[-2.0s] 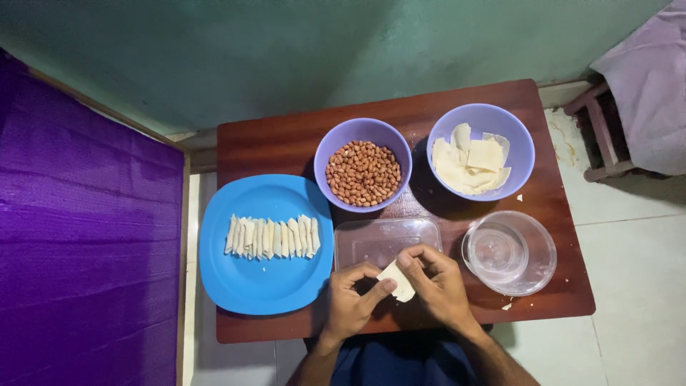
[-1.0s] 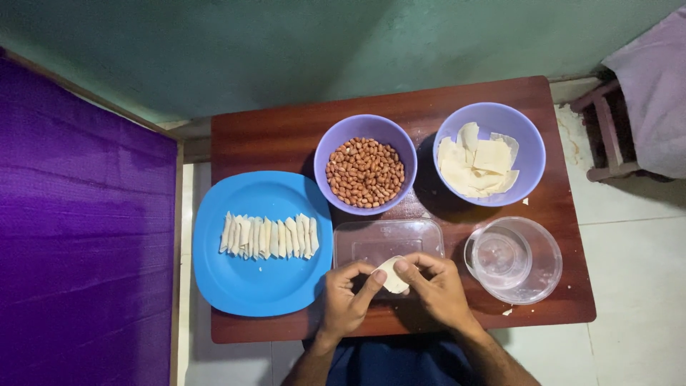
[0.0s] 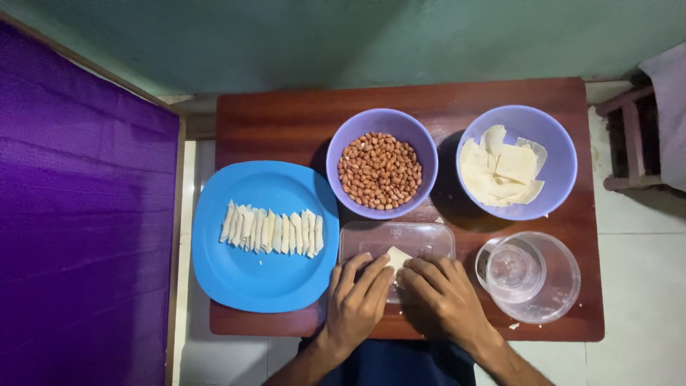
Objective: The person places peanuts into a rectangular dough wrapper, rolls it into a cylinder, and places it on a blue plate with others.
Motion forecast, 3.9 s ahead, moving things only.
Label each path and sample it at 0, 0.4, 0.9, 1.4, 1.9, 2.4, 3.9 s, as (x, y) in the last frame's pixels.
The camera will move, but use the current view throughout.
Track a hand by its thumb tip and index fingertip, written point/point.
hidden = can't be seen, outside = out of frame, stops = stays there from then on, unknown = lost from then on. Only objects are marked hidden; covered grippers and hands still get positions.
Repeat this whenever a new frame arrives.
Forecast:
left hand: (390, 273)/(391, 267) (392, 265)/(395, 251) (393, 262)/(394, 255) (382, 294)/(380, 294) (396, 312)/(386, 292) (344, 169)/(350, 154) (361, 170)/(369, 152)
right hand: (410, 289)/(403, 271) (409, 275)/(403, 258) (415, 285)/(404, 267) (440, 285)/(418, 266) (364, 176)/(354, 169) (391, 165)/(382, 157) (386, 161)/(387, 148)

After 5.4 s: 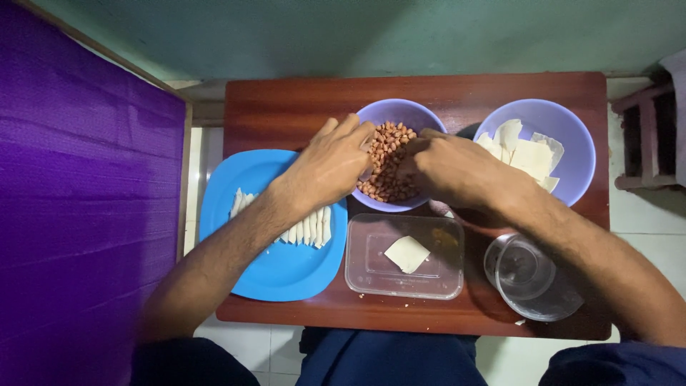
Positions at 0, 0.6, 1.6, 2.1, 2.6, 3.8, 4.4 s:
left hand: (367, 169)/(364, 179) (362, 147)/(357, 152) (362, 148)/(363, 156) (360, 153)/(363, 158) (372, 178)/(376, 186) (361, 155)/(368, 157) (378, 175)/(388, 146)
right hand: (418, 182)/(422, 180) (433, 152)/(428, 147) (441, 153)/(443, 159) (439, 188)/(434, 187) (421, 151)/(418, 149) (381, 188)/(391, 190) (406, 151)/(404, 137)

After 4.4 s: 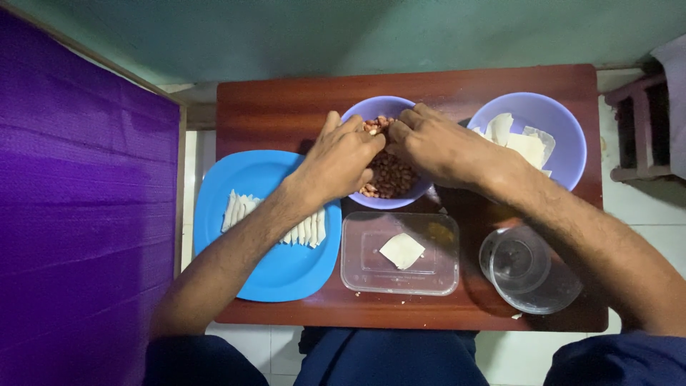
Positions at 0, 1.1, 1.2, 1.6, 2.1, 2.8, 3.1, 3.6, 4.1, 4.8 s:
left hand: (370, 173)/(380, 144) (386, 232)/(388, 218) (399, 267)/(397, 259) (396, 275)/(396, 267) (400, 276)/(396, 274) (400, 279)/(398, 277) (403, 278)/(400, 276) (402, 271)/(399, 274) (402, 272)/(399, 273) (399, 270)/(397, 268)
right hand: (397, 148)/(396, 134) (412, 210)/(407, 204) (423, 233)/(417, 232) (422, 275)/(414, 266) (415, 271)/(409, 267) (408, 285)/(404, 279) (412, 287)/(405, 271) (418, 276)/(413, 270) (411, 276)/(406, 269) (411, 273)/(406, 267)

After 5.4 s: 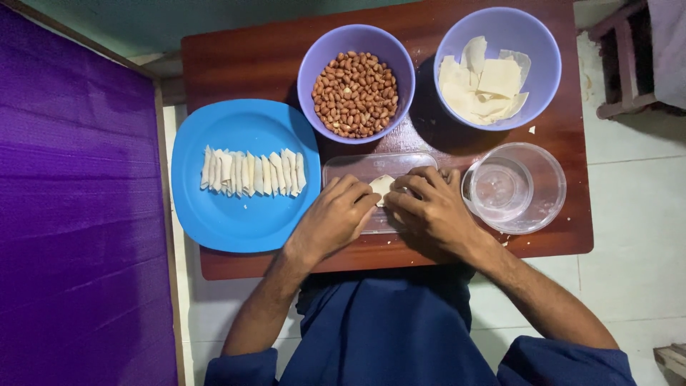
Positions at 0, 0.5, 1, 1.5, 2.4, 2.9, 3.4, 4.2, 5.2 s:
square dough wrapper: (382, 189) (380, 187) (381, 186) (378, 186) (377, 185) (378, 183) (378, 182) (379, 178) (382, 173)
left hand: (374, 206)/(373, 201) (379, 203)/(380, 200) (381, 201)/(372, 203) (378, 201)/(375, 201) (379, 198)/(375, 201) (379, 195)/(375, 195) (379, 195)/(376, 196) (380, 189)/(376, 189) (376, 182)/(375, 182)
right hand: (394, 208)/(386, 199) (395, 207)/(388, 198) (392, 204)/(386, 200) (389, 205)/(385, 198) (393, 202)/(384, 194) (391, 201)/(384, 194) (393, 197)/(387, 191) (395, 189)/(387, 185) (391, 185)/(386, 178)

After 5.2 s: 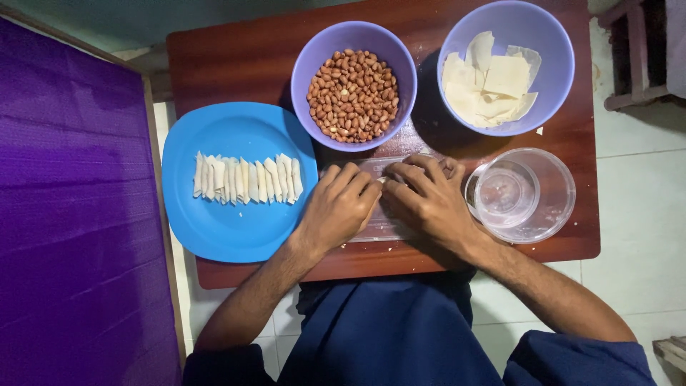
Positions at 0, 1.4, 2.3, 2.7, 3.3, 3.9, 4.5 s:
square dough wrapper: (382, 181) hidden hidden (376, 192) (370, 219) stops
left hand: (376, 190)/(374, 190) (375, 194)/(374, 192) (375, 193)/(369, 195) (378, 195)/(377, 186) (378, 227)/(389, 227) (371, 221)/(378, 217) (366, 222)/(376, 219)
right hand: (392, 194)/(386, 187) (390, 197)/(387, 193) (390, 196)/(384, 190) (388, 196)/(387, 190) (389, 227)/(386, 223) (386, 251)/(392, 239) (460, 220)/(498, 197)

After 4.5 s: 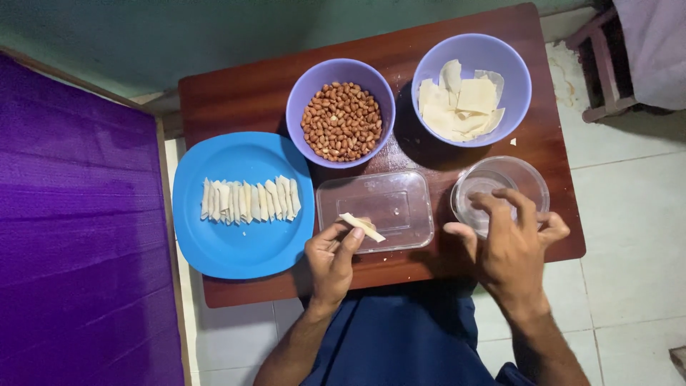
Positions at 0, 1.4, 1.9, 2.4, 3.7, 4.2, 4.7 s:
right hand: (444, 223)/(477, 201) (393, 252)/(402, 257) (389, 244)/(388, 245) (390, 243)/(392, 216) (390, 247)/(389, 223) (402, 240)/(405, 208) (369, 243)/(391, 230)

